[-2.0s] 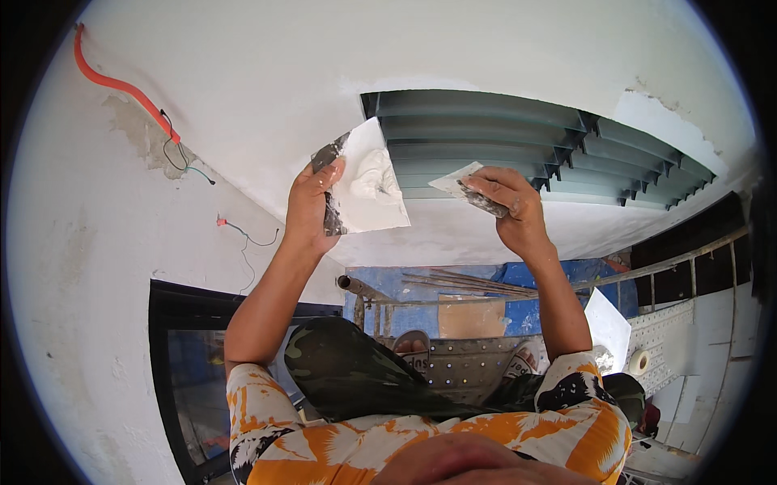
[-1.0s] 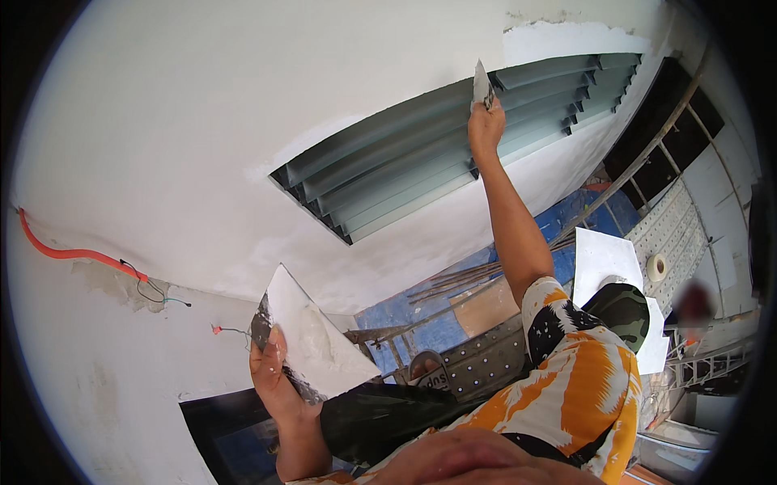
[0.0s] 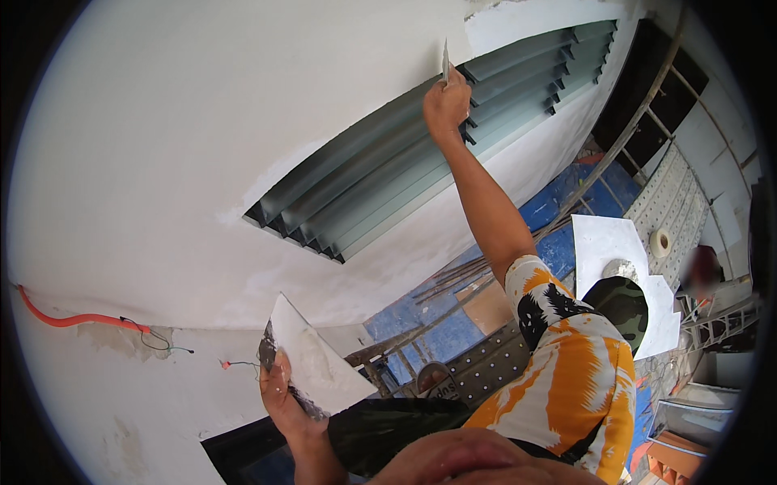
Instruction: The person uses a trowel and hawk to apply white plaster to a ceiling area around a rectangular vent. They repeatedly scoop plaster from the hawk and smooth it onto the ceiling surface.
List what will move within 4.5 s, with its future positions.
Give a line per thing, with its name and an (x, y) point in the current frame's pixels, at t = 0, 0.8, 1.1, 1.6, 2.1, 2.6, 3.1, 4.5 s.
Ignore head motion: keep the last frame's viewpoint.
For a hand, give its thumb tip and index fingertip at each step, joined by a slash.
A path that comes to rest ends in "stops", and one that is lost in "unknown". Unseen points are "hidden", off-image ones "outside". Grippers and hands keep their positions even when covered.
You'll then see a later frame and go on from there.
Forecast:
wide plaster-loaded blade (hawk): (311, 361) (307, 359) (307, 361) (306, 367) (312, 350) (280, 321) (300, 335) (285, 334)
small black-handled plaster scraper: (446, 63) (401, 75) (393, 91) (422, 73) (340, 118) (350, 266) (420, 103) (317, 304)
left hand: (280, 357)/(280, 329) (276, 356)/(279, 327) (273, 357)/(278, 331) (275, 363)/(281, 335) (280, 340)/(289, 321) (266, 316)/(277, 291) (272, 323)/(286, 302) (256, 334)/(268, 315)
right hand: (438, 82)/(444, 66) (403, 102)/(408, 78) (386, 118)/(396, 93) (412, 98)/(425, 78) (349, 144)/(352, 117) (381, 256)/(346, 245) (433, 94)/(419, 96) (351, 288)/(309, 294)

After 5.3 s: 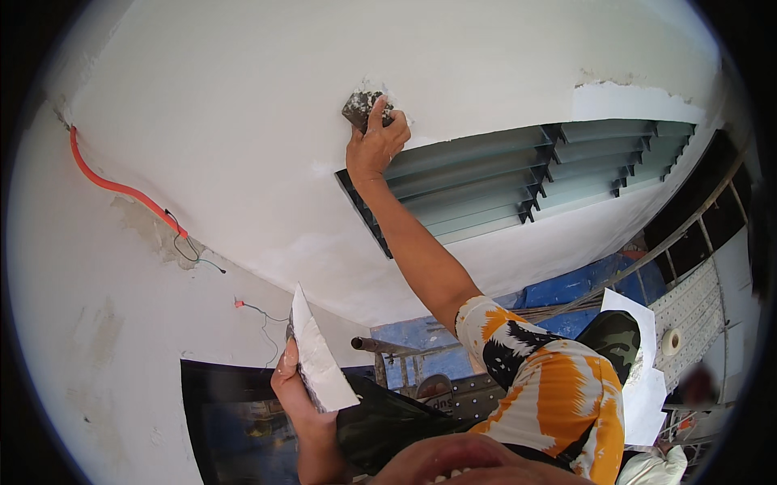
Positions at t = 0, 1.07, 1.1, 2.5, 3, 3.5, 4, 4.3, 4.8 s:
wide plaster-loaded blade (hawk): (316, 358) (283, 335) (283, 334) (342, 303) (309, 292) (281, 314) (310, 268) (287, 266) (245, 281)
small black-handled plaster scraper: (369, 107) (434, 172) (440, 163) (372, 305) (372, 295) (421, 179) (352, 257) (356, 290) (372, 248)
left hand: (284, 340)/(300, 334) (254, 319)/(269, 308) (255, 321)/(271, 309) (324, 294)/(342, 286) (283, 286)/(288, 276) (243, 318)/(251, 294) (279, 264)/(294, 250) (255, 271)/(259, 260) (216, 288)/(222, 271)
right hand: (360, 131)/(383, 98) (449, 172)/(441, 169) (455, 164)/(447, 160) (399, 309)/(358, 304) (396, 285)/(351, 294) (417, 187)/(417, 181) (373, 275)/(341, 260) (386, 285)/(346, 286) (385, 258)/(369, 245)

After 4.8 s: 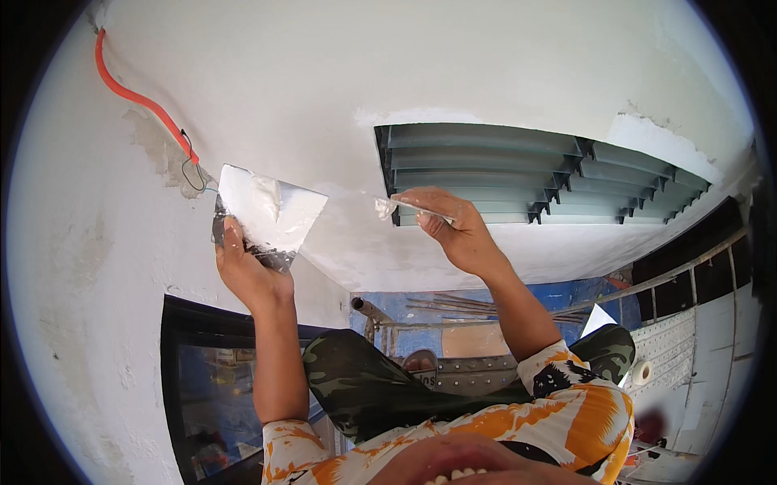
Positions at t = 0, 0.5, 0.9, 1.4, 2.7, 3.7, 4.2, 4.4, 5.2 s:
wide plaster-loaded blade (hawk): (267, 216) (359, 256) (350, 253) (361, 248) (345, 255) (378, 233) (339, 264) (339, 261) (347, 270)
small black-handled plaster scraper: (410, 207) (439, 104) (494, 109) (441, 116) (407, 148) (422, 249) (514, 112) (420, 112) (406, 152)
left hand: (234, 218)/(243, 201) (315, 246)/(332, 229) (311, 242)/(327, 226) (321, 234)/(338, 220) (304, 246)/(321, 226) (372, 234)/(383, 224) (315, 243)/(330, 235) (310, 238)/(326, 232) (314, 244)/(333, 234)
right hand: (421, 220)/(408, 204) (427, 123)/(452, 108) (474, 126)/(496, 112) (451, 131)/(471, 111) (417, 148)/(413, 142) (454, 250)/(420, 243) (497, 131)/(516, 114) (406, 134)/(429, 108) (420, 145)/(417, 145)

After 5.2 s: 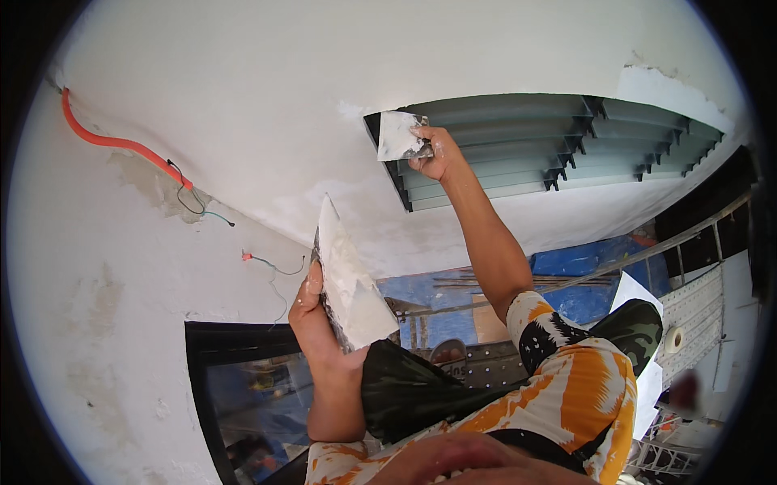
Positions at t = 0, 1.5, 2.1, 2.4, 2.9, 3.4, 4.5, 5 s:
wide plaster-loaded blade (hawk): (348, 285) (364, 283) (382, 276) (371, 279) (332, 219) (303, 296) (307, 296) (310, 272)
small black-handled plaster scraper: (403, 137) (515, 123) (463, 123) (535, 120) (383, 255) (490, 69) (393, 128) (525, 127)
left hand: (309, 263)/(328, 249) (334, 259)/(351, 250) (349, 251)/(365, 243) (342, 252)/(358, 245) (316, 240)/(326, 220) (278, 289)/(287, 257) (268, 300)/(277, 265) (275, 275)/(283, 247)
right hand: (416, 128)/(413, 128) (522, 116)/(521, 114) (481, 117)/(480, 116) (540, 121)/(539, 117) (427, 247)/(393, 235) (469, 88)/(498, 74) (411, 122)/(408, 122) (532, 128)/(529, 123)

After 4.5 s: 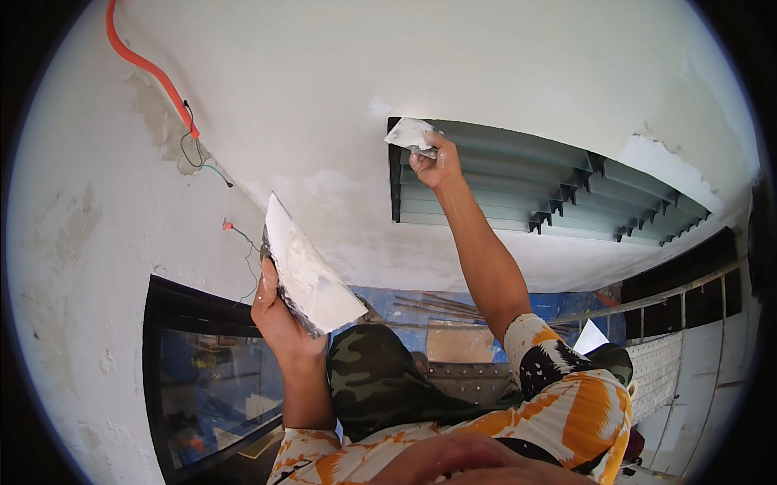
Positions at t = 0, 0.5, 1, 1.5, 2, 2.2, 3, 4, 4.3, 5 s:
wide plaster-loaded blade (hawk): (303, 270) (309, 248) (329, 236) (341, 244) (331, 231) (330, 240) (279, 274) (300, 304) (289, 307) (295, 305)
small black-handled plaster scraper: (412, 136) (532, 166) (403, 237) (377, 231) (375, 240) (414, 217) (447, 147) (355, 120) (369, 128) (390, 108)
left hand: (262, 265)/(280, 232) (273, 242)/(287, 217) (306, 226)/(321, 215) (311, 219)/(322, 216) (299, 225)/(310, 213) (303, 231)/(313, 220) (253, 271)/(265, 259) (258, 293)/(270, 274) (248, 298)/(260, 278) (252, 295)/(263, 274)
right hand: (430, 135)/(427, 134) (538, 169)/(536, 164) (428, 243)/(396, 226) (421, 231)/(371, 238) (380, 249)/(347, 240) (434, 232)/(395, 218) (442, 159)/(450, 142) (351, 142)/(348, 111) (367, 155)/(357, 124) (402, 123)/(383, 116)

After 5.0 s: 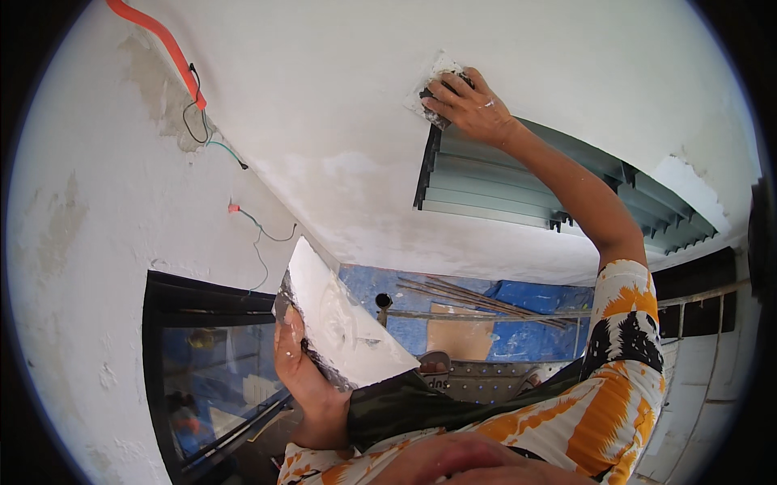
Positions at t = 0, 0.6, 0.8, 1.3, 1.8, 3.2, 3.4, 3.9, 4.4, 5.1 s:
wide plaster-loaded blade (hawk): (338, 324) (326, 325) (296, 328) (296, 281) (374, 335) (415, 294) (393, 301) (370, 318) (363, 312) (358, 316)
small black-handled plaster scraper: (439, 91) (453, 86) (366, 103) (403, 230) (493, 70) (510, 280) (442, 266) (423, 143) (426, 146) (433, 133)
left hand: (284, 314)/(294, 286) (277, 315)/(291, 289) (248, 325)/(262, 298) (275, 269)/(290, 258) (329, 318)/(347, 296) (384, 282)/(397, 269) (369, 288)/(384, 269) (334, 299)/(348, 279) (317, 294)/(336, 280) (315, 298)/(333, 281)
right hand: (451, 109)/(431, 99) (436, 110)/(456, 82) (359, 127)/(366, 95) (438, 232)/(412, 210) (464, 81)/(505, 72) (499, 280)/(501, 269) (469, 275)/(459, 259) (420, 153)/(427, 130) (424, 152)/(427, 131) (432, 152)/(431, 128)

